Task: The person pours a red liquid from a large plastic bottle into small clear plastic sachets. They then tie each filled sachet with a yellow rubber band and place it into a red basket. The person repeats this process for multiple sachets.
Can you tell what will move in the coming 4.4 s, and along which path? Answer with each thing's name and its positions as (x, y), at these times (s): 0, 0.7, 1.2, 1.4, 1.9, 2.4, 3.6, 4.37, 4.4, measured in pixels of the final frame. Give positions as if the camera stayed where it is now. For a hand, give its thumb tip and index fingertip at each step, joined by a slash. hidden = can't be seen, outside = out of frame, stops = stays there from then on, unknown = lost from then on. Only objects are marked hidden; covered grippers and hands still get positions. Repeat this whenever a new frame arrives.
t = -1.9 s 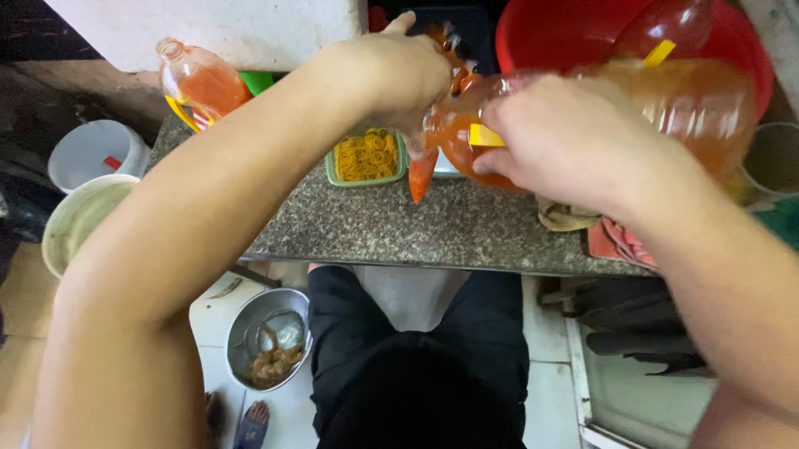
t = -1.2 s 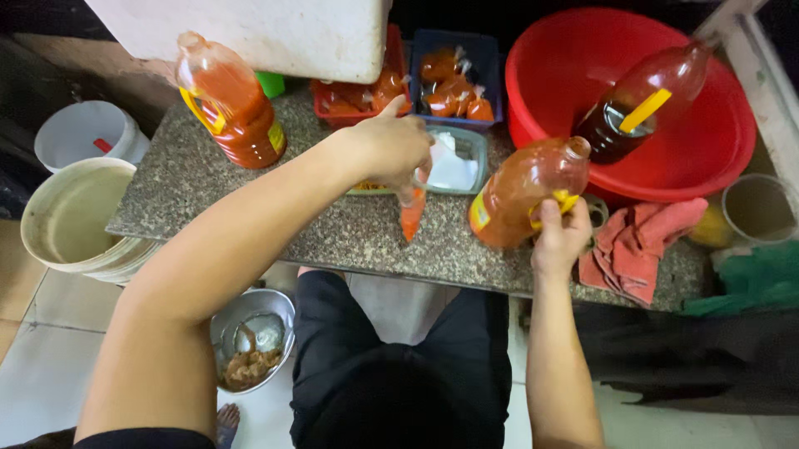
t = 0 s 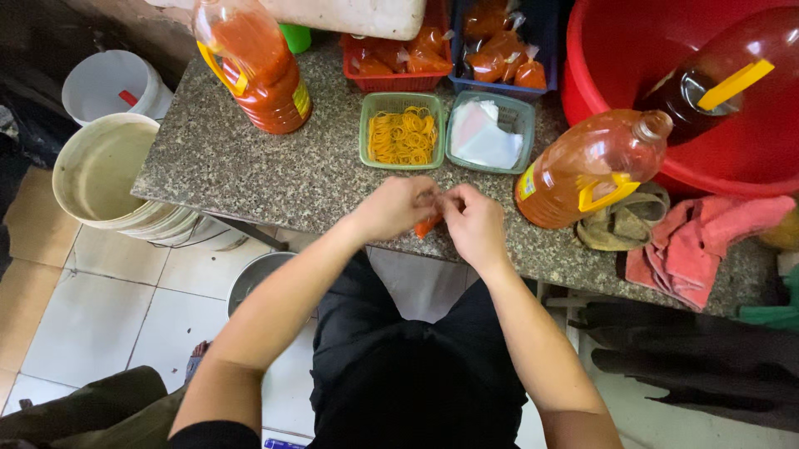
small clear plastic sachet: (428, 222) (397, 220) (428, 197) (458, 191) (500, 209) (520, 247) (448, 206) (459, 240) (459, 240)
yellow rubber band: hidden hidden (452, 174) (453, 185) (457, 213) (462, 248) hidden hidden hidden
left hand: (433, 208)/(435, 196) (400, 188)/(394, 192) (440, 160)/(439, 152) (466, 173)/(462, 170) (508, 209)/(507, 204) (521, 230)/(515, 228) (428, 232)/(428, 250) (433, 243)/(463, 216) (431, 244)/(460, 217)
right hand: (442, 198)/(443, 196) (423, 126)/(422, 127) (463, 187)/(456, 184) (413, 260)/(412, 273) (484, 254)/(467, 267) (474, 252)/(452, 257) (447, 235)/(440, 223) (441, 243)/(448, 237) (440, 242)/(448, 237)

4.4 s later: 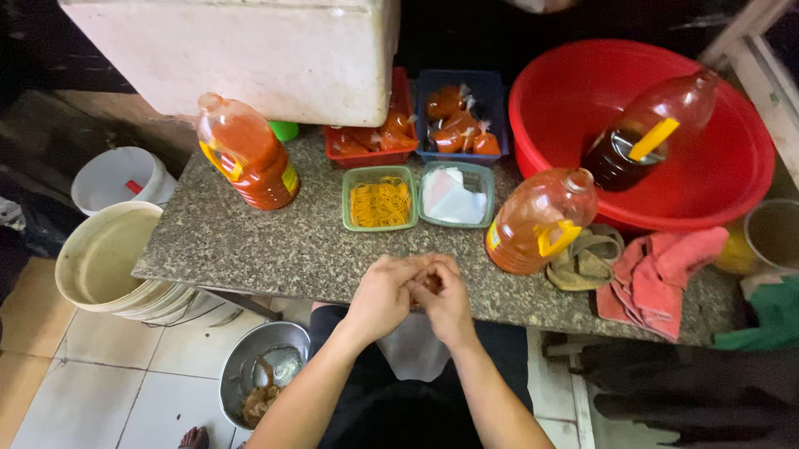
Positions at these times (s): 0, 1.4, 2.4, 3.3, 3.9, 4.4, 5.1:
small clear plastic sachet: (427, 284) (427, 186) hidden hidden hidden hidden hidden
small clear plastic sachet: hidden hidden (423, 275) (423, 271) (441, 277) (432, 269) (432, 226)
left hand: (402, 290)/(425, 264) (361, 264)/(361, 243) (403, 266)/(411, 250) (410, 264)/(416, 271) (426, 285)/(433, 269) (423, 279)/(419, 256) (423, 220)/(433, 198)
right hand: (410, 288)/(417, 282) (411, 191)/(417, 176) (426, 265)/(419, 263) (424, 280)/(425, 268) (437, 266)/(439, 260) (548, 231)/(559, 223) (465, 227)/(490, 215)

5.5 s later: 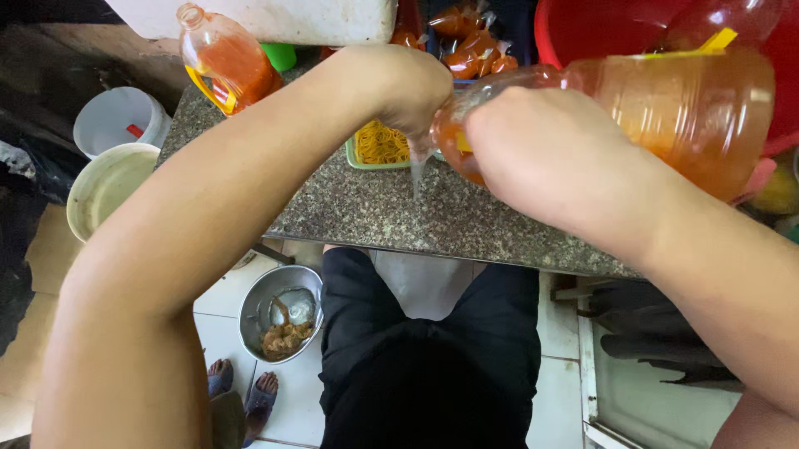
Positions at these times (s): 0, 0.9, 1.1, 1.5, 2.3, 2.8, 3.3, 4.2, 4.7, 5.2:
large plastic sauce bottle with yellow handle: (618, 125) (664, 97) (667, 97) (677, 115) (544, 185) (558, 151) stops
small clear plastic sachet: (418, 162) (427, 173) (431, 176) (450, 183) (457, 185) (404, 201) (399, 203) (402, 202) (393, 198) (419, 198)
yellow rubber band: hidden hidden hidden hidden hidden hidden hidden hidden (397, 140) (431, 198)
left hand: (411, 161)/(421, 135) (417, 162)/(437, 134) (422, 166)/(446, 139) (444, 176)/(466, 149) (451, 179)/(470, 146) (398, 206)/(406, 180) (411, 190)/(404, 184) (402, 180)/(399, 181) (389, 169)/(384, 142) (427, 160)/(425, 159)
right hand: (498, 158)/(503, 157) (493, 150)/(508, 143) (498, 157)/(518, 146) (508, 173)/(538, 155) (580, 173)/(578, 174) (529, 184)/(548, 173) (414, 194)/(421, 187) (411, 132)/(414, 127) (405, 137)/(409, 137) (440, 219)/(440, 225)

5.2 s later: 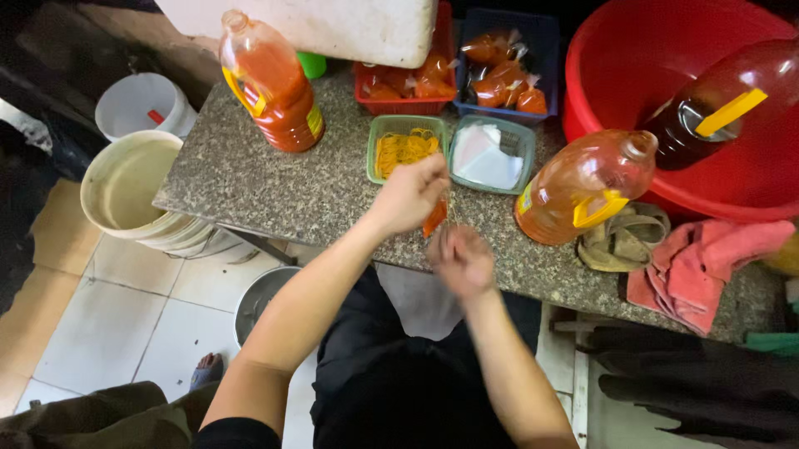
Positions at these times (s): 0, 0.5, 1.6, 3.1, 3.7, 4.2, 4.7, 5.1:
small clear plastic sachet: (434, 217) (483, 244) hidden (439, 244) (434, 255) (437, 238) (441, 242) (445, 247)
yellow rubber band: (447, 218) (511, 235) hidden hidden hidden hidden hidden hidden
left hand: (446, 180)/(445, 179) (498, 225)/(494, 217) (442, 230)/(440, 202) (413, 247)/(444, 225) (413, 252)/(459, 222) (428, 247)/(445, 217) (417, 252)/(455, 225) (414, 249)/(448, 228)
right hand: (453, 239)/(453, 246) (557, 234)/(543, 239) (439, 248)/(439, 224) (421, 248)/(422, 237) (453, 230)/(448, 224) (455, 233)/(445, 222) (456, 227)/(450, 221) (430, 249)/(437, 234)

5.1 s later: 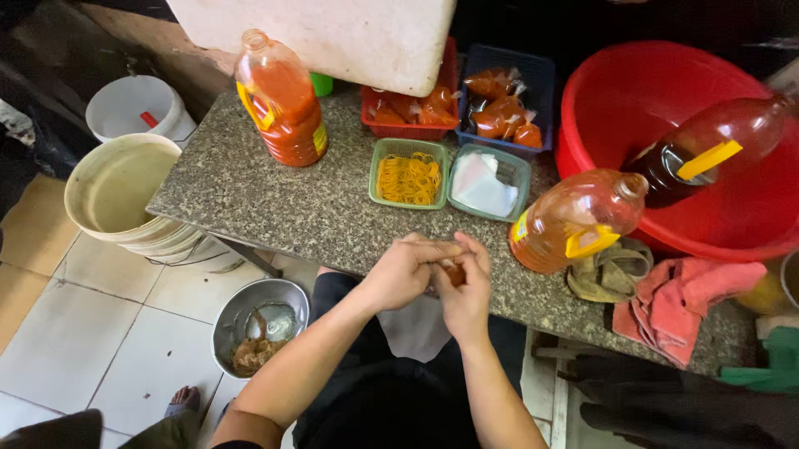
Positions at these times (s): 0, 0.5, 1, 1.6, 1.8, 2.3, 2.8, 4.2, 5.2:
small clear plastic sachet: (453, 271) (450, 277) (448, 274) (456, 264) (450, 267) (452, 227) hidden hidden hidden
small clear plastic sachet: hidden hidden hidden hidden hidden hidden hidden (454, 250) (433, 230)
left hand: (423, 271)/(457, 253) (422, 264)/(434, 262) (436, 269)/(465, 249) (433, 276)/(478, 251) (438, 269)/(468, 246) (403, 241)/(392, 218) (362, 275)/(369, 267) (447, 258)/(444, 254) (438, 228)/(436, 202)
right hand: (438, 271)/(446, 258) (469, 258)/(458, 252) (449, 270)/(447, 249) (473, 249)/(471, 239) (460, 262)/(457, 250) (444, 233)/(452, 210) (464, 217)/(468, 200) (456, 258)/(458, 248) (589, 227)/(588, 225)

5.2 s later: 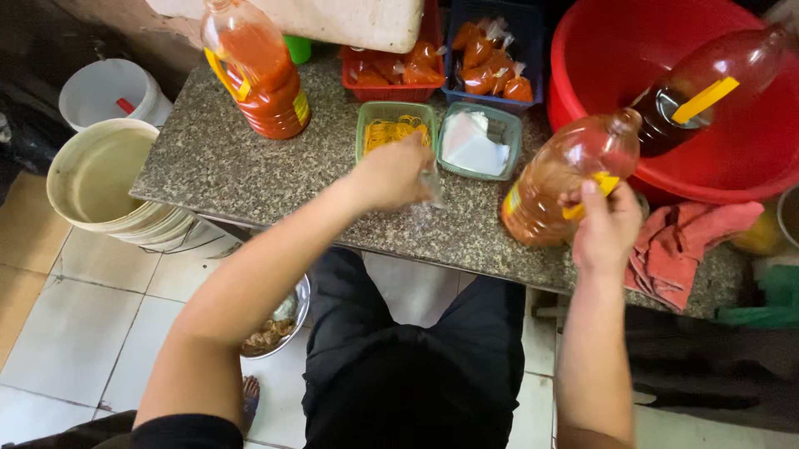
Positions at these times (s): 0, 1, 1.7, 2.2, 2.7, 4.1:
large plastic sauce bottle with yellow handle: (571, 178) (660, 150) (717, 118) (726, 109) (718, 111) outside
small clear plastic sachet: (426, 200) (432, 180) (470, 202) (508, 221) (496, 214) (453, 217)
left hand: (430, 197)/(426, 170) (424, 170)/(438, 144) (454, 182)/(468, 152) (494, 190)/(511, 160) (496, 204)/(520, 174) (448, 210)/(459, 189)
right hand: (586, 183)/(585, 181) (515, 175)/(518, 174) (523, 178)/(520, 165) (534, 190)/(526, 166) (531, 193)/(541, 180) outside

